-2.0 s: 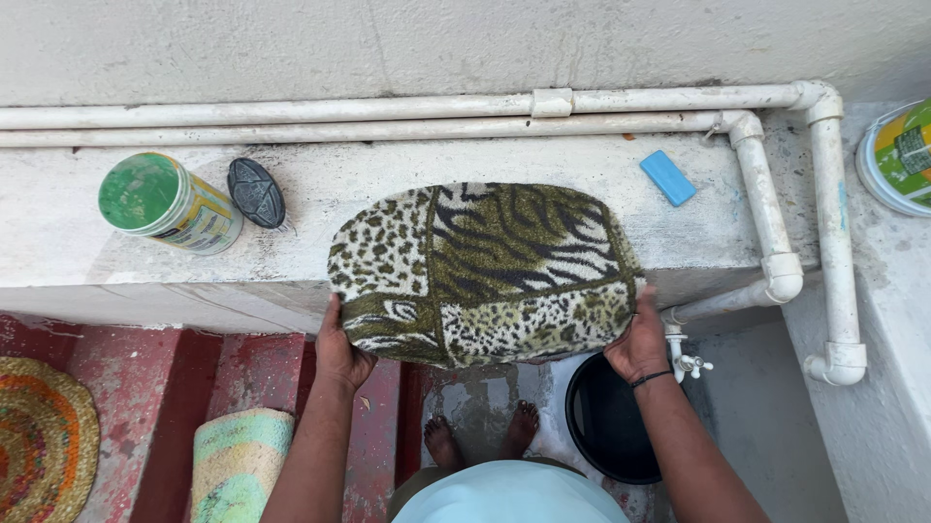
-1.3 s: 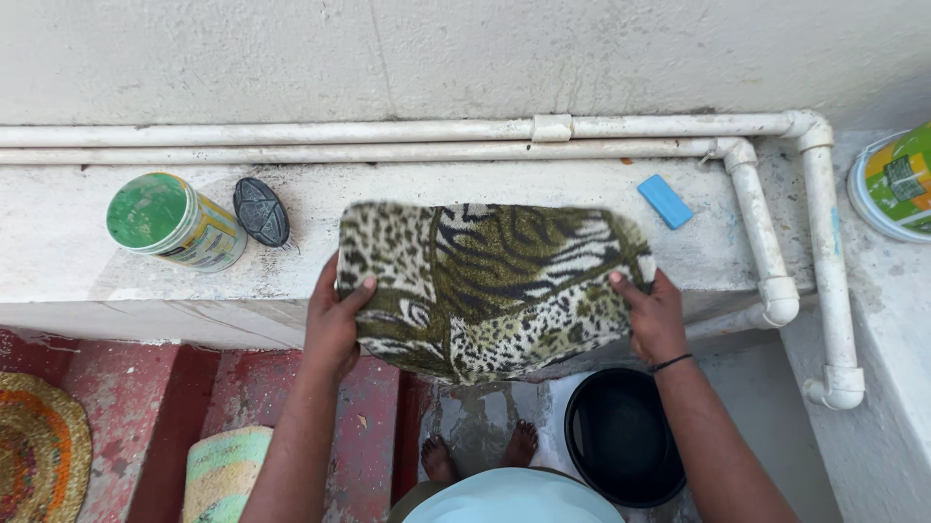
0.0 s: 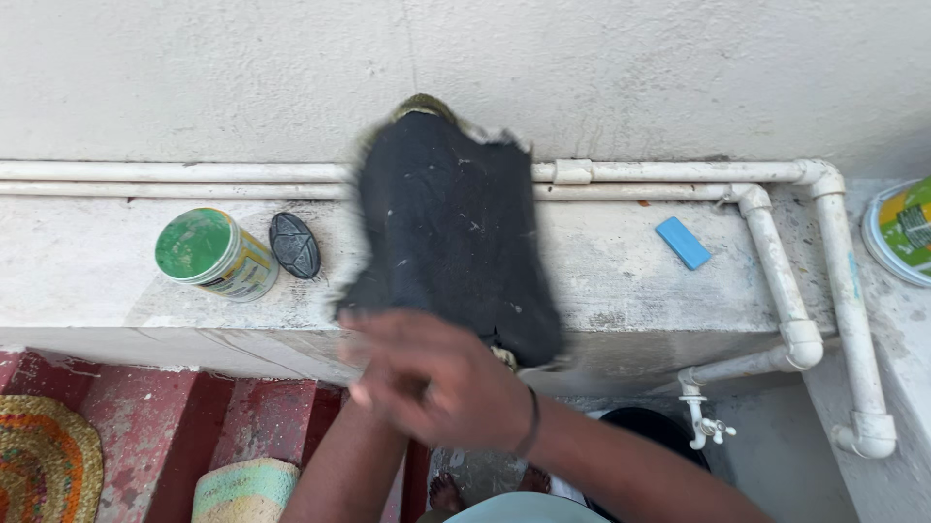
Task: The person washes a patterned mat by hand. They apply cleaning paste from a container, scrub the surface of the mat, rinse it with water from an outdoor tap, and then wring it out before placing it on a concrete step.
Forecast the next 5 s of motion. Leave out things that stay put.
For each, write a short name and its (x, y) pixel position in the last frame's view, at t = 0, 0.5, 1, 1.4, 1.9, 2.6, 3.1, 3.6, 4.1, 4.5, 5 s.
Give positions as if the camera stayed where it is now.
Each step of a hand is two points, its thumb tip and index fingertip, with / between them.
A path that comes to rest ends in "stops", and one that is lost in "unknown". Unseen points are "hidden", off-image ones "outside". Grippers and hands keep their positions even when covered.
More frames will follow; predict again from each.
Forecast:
olive and white animal-print mat: (451, 240) (466, 325) (484, 290) (484, 287) (504, 271) (508, 258) (493, 244) (454, 241) (436, 221) (445, 242) (444, 245)
left hand: (456, 252)/(451, 220) (459, 291)/(465, 259) (461, 292)/(475, 259) (480, 292)/(495, 257) (478, 274)/(500, 243) (529, 270)/(516, 205) (468, 241)/(488, 210) (423, 238)/(443, 204) (420, 237)/(442, 205) (411, 247)/(435, 218) (403, 235)/(430, 207)
right hand: (353, 395)/(349, 374) (535, 331)/(528, 313) (414, 476)/(388, 383) (472, 292)/(518, 225) (455, 362)/(478, 276) (492, 314)/(494, 213) (456, 333)/(455, 249) (554, 295)/(573, 259) (597, 259)/(540, 221) (637, 225)/(575, 221) (603, 282)/(586, 285)

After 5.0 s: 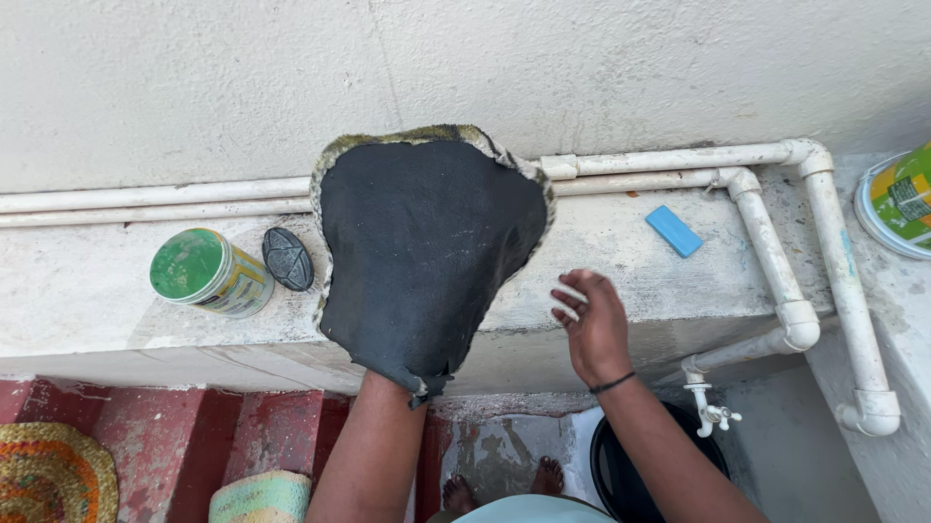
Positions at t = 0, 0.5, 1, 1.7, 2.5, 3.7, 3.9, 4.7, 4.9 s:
olive and white animal-print mat: (425, 247) (427, 267) (402, 292) (389, 291) (369, 228) (437, 214) (503, 250) (544, 259) (540, 244)
left hand: (383, 240)/(409, 210) (354, 246)/(381, 217) (303, 247)/(334, 214) (292, 253)/(325, 222) (341, 203)/(372, 177) (506, 115)/(465, 106) (528, 168)/(497, 160) (417, 239)/(418, 221) (391, 204)/(393, 204)
right hand: (586, 273)/(572, 276) (581, 312)/(579, 293) (607, 299)/(600, 293) (591, 300)/(582, 299) (462, 356)/(466, 258) (578, 154)/(626, 92) (538, 169)/(594, 80) (649, 182)/(654, 182) (689, 166)/(695, 175)

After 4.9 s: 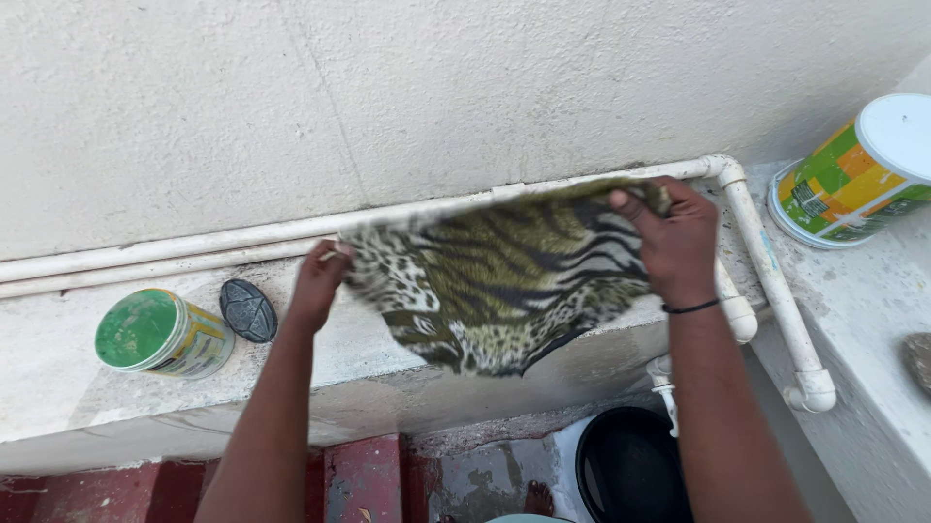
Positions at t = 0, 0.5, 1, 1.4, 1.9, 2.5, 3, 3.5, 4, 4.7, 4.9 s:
olive and white animal-print mat: (495, 276) (476, 257) (470, 259) (470, 265) (460, 289) (460, 287) (465, 287) (488, 321) (481, 281) (477, 330) (457, 239)
left hand: (349, 251)/(350, 251) (298, 226)/(301, 235) (295, 217)/(301, 228) (295, 217)/(301, 228) (294, 223)/(298, 234) (306, 232)/(308, 241) (308, 234)/(308, 244) (309, 295)/(310, 293) (297, 289)/(295, 279) (299, 322)/(295, 320) (269, 261)/(262, 258)
right hand: (612, 196)/(619, 203) (621, 222)/(651, 238) (609, 233)/(610, 238) (620, 227)/(637, 238) (609, 296)/(609, 302) (610, 317)/(611, 325) (633, 302)/(629, 297) (635, 286)/(635, 284) (637, 242)/(635, 235) (635, 261)/(627, 265) (643, 203)/(644, 207)

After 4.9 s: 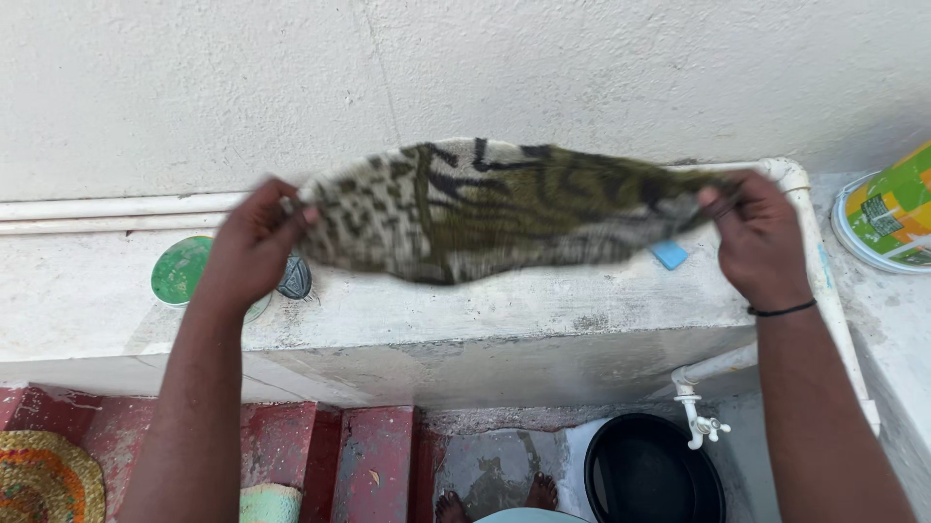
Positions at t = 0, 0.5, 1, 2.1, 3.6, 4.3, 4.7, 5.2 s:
olive and white animal-print mat: (498, 211) (486, 309) (490, 224) (504, 370) (170, 446) outside (3, 327) (23, 318)
left hand: (313, 215)/(307, 212) (323, 266)/(315, 261) (304, 253)/(309, 253) (305, 299)/(304, 287) outside outside outside outside
right hand: (701, 190)/(701, 195) (662, 246)/(650, 255) (662, 236)/(651, 237) (663, 250)/(652, 249) (229, 267)/(241, 266) outside outside outside/(0, 185)

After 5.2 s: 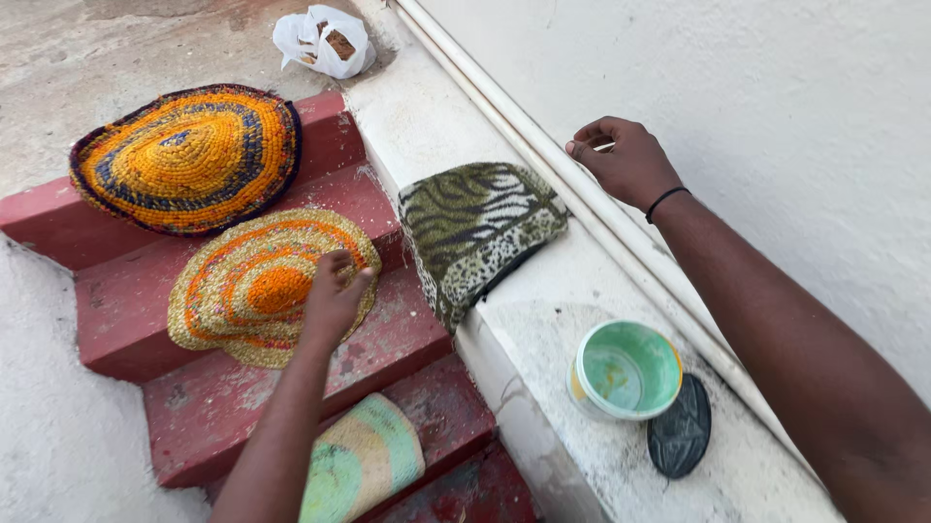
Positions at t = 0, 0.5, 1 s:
left hand: (370, 269)/(348, 252) (430, 295)/(416, 273) (537, 288)/(499, 259)
right hand: (568, 150)/(582, 148) (584, 237)/(588, 229) (602, 252)/(599, 246)

